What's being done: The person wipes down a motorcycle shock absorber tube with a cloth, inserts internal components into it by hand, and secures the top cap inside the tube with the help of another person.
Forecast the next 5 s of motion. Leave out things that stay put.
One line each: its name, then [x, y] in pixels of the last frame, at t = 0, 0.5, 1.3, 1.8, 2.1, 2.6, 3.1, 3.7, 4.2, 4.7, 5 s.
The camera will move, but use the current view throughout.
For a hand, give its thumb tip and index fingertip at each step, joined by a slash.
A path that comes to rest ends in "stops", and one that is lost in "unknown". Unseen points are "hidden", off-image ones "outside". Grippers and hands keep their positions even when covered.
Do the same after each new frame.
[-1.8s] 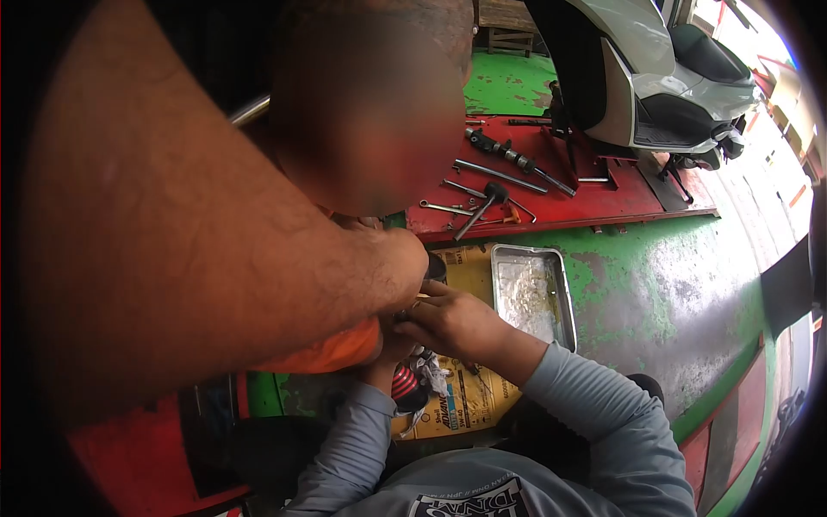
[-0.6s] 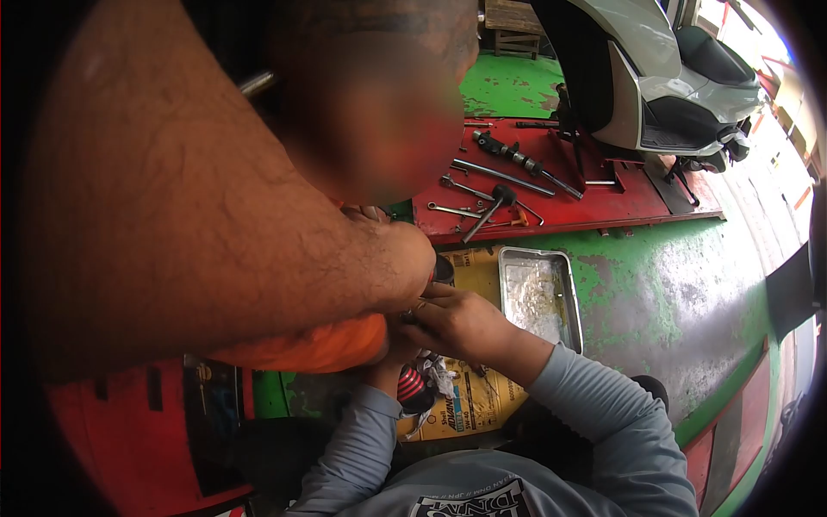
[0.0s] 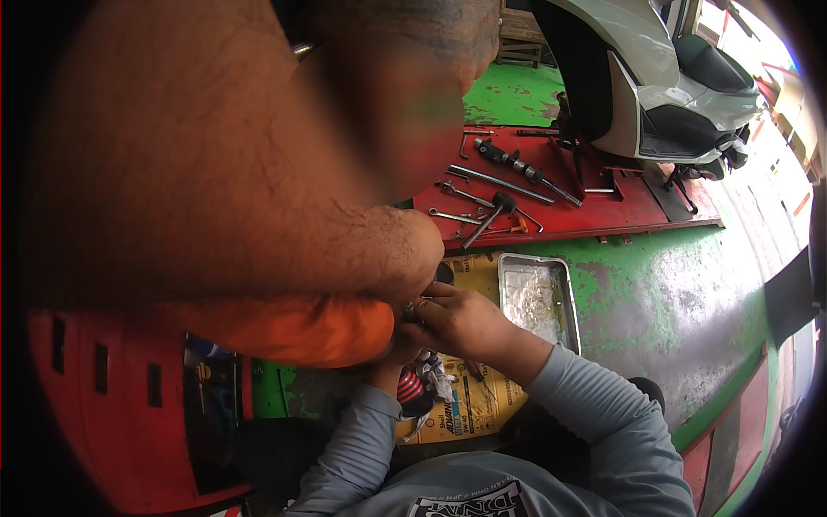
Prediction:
shock absorber tube: [408, 318] [409, 314] [418, 308] [422, 305] [424, 307] [420, 312] stops
black top cap: hidden hidden hidden hidden hidden [412, 301] [409, 301] [412, 297] [415, 296] [433, 283] [441, 310]
left hand: [411, 314]/[411, 301] [435, 318]/[431, 306] [437, 318]/[430, 305] [445, 319]/[434, 314] [445, 319]/[439, 312] [445, 316]/[441, 305] [443, 315]/[438, 305] [443, 317]/[436, 311] [440, 321]/[437, 304] [439, 321]/[433, 316] [436, 316]/[434, 318]
right hand: [409, 331]/[416, 310] [410, 332]/[414, 308] [412, 327]/[412, 307] [411, 326]/[411, 308] [414, 323]/[413, 306] [415, 319]/[414, 301] [412, 321]/[413, 291] [418, 318]/[417, 293] [421, 310]/[418, 283] [436, 299]/[429, 275] [449, 323]/[434, 302]

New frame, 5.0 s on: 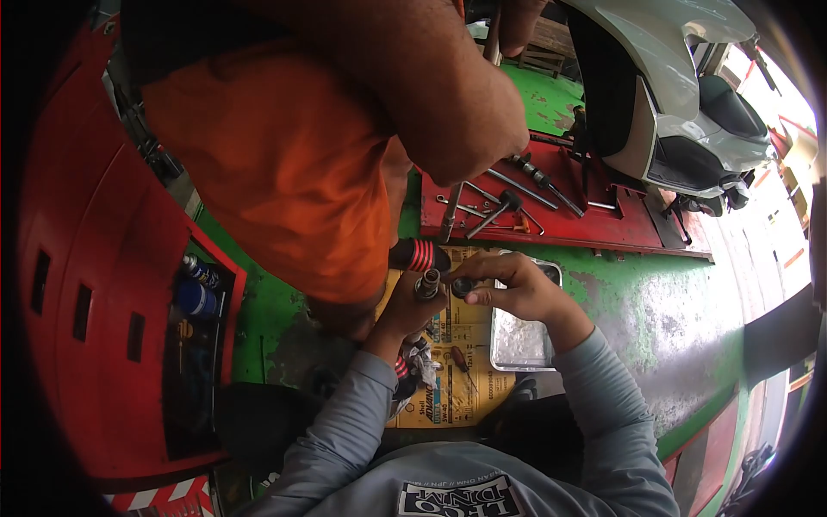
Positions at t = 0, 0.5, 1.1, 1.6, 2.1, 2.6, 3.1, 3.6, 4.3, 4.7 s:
black top cap: [461, 287] [473, 293] [471, 294] [459, 318] [439, 330] [446, 327] [464, 350] [452, 372] [446, 381] [446, 381]
red-handled screwdriver: [460, 361] [460, 361] [460, 361] [460, 361] [460, 361] [460, 361] [460, 361] [460, 361] [462, 346] [531, 268]
left hand: [445, 295]/[443, 297] [444, 297]/[440, 300] [453, 293]/[451, 292] [451, 297]/[437, 297] [438, 277]/[433, 289] [444, 281]/[433, 287] [442, 295]/[437, 297] stops
right hand: [468, 300]/[454, 279] [466, 309]/[452, 285] [464, 311]/[452, 290] [460, 339]/[448, 321] [435, 351]/[428, 329] [436, 346]/[432, 330] [461, 377]/[455, 363] [440, 379]/[441, 373] [464, 367]/[467, 368] [493, 272]/[487, 270]

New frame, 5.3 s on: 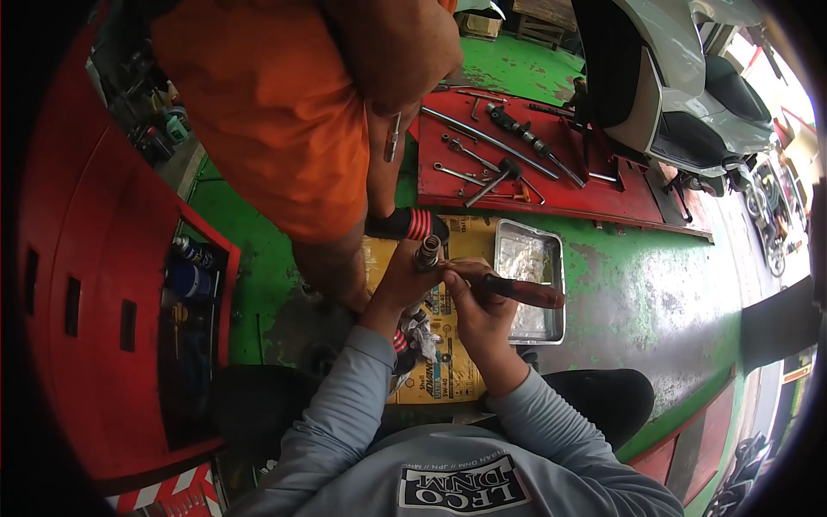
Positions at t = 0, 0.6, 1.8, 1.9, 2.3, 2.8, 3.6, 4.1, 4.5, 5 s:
red-handled screwdriver: [507, 288] [500, 289] [513, 291] [519, 286] [522, 278] [519, 279] [498, 307] [496, 309] [498, 310] [504, 312]
right hand: [443, 280]/[448, 271] [437, 278]/[443, 268] [447, 278]/[450, 273] [454, 274]/[458, 268] [460, 266]/[462, 259] [456, 266]/[458, 259] [438, 280]/[442, 274] stops

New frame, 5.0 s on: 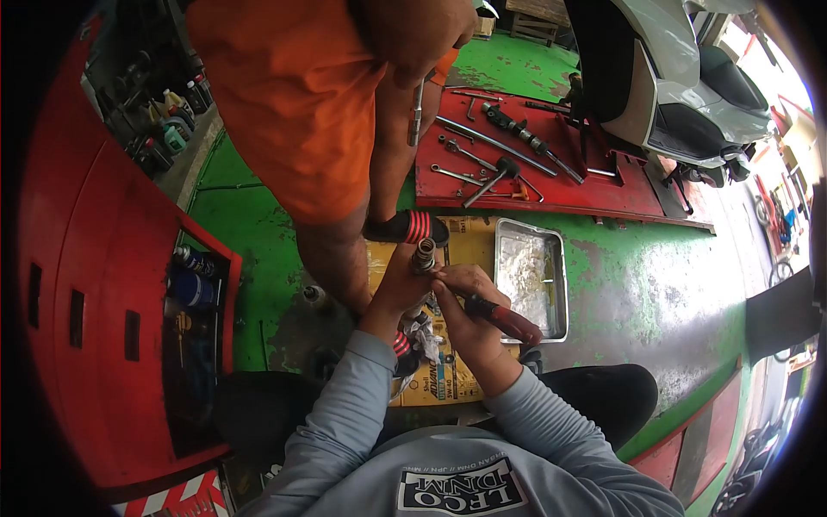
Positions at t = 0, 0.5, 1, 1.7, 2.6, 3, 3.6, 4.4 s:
black top cap: [450, 358] [450, 358] [450, 358] [455, 356] [476, 277] [446, 221] [385, 254] [406, 258]
red-handled screwdriver: [494, 314] [497, 257] [471, 330] stops
right hand: [437, 284]/[441, 280] [475, 279]/[479, 281] [469, 350]/[472, 350] [450, 364]/[453, 354] [464, 278]/[472, 273] [455, 228]/[460, 208] [425, 259]/[428, 233] [439, 264]/[451, 239]

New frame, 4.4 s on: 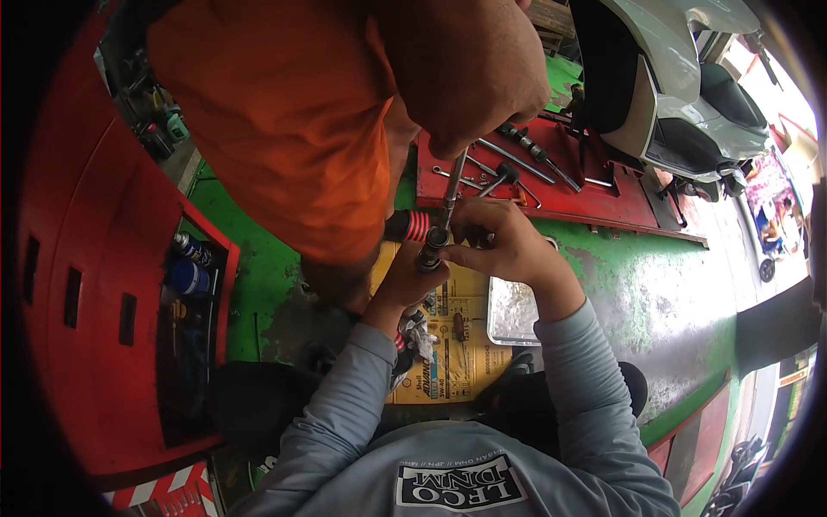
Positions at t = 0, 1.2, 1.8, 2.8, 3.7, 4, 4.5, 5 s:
right hand: [447, 258]/[459, 235] [445, 260]/[447, 230] [437, 261]/[453, 239] [435, 260]/[436, 241] stops

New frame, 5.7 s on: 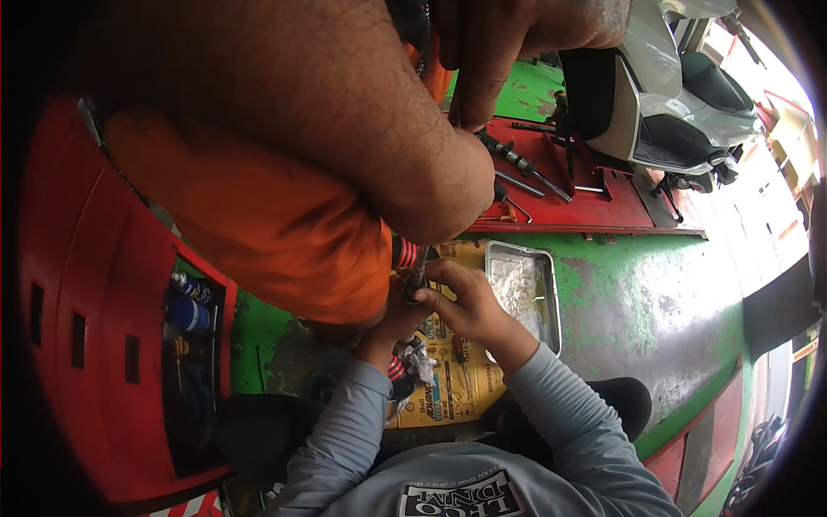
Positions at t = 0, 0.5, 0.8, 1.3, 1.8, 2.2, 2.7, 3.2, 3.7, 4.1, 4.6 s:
black top cap: [413, 286] [412, 286] [411, 287] [409, 286] [421, 272] [419, 272] [436, 268] hidden hidden hidden hidden
short metal coil spring: hidden hidden hidden hidden [410, 285] [407, 301] [379, 330] [378, 329] [378, 328] [375, 328] [389, 331]
left hand: [439, 299]/[430, 291] [436, 299]/[424, 300] [431, 299]/[421, 298] [436, 298]/[424, 298] [434, 296]/[426, 294] [444, 297]/[436, 290] [443, 300]/[437, 294] [440, 301]/[427, 309] [441, 297]/[432, 306] [437, 302]/[421, 305] [433, 302]/[424, 303]
right hand: [417, 297]/[419, 276] [415, 299]/[418, 279] [415, 298]/[417, 279] [411, 298]/[417, 276] [419, 291]/[424, 271] [419, 292]/[421, 271] [437, 280]/[440, 258] [452, 362]/[458, 357] [455, 299]/[463, 299] [375, 344]/[396, 328] [393, 342]/[398, 322]

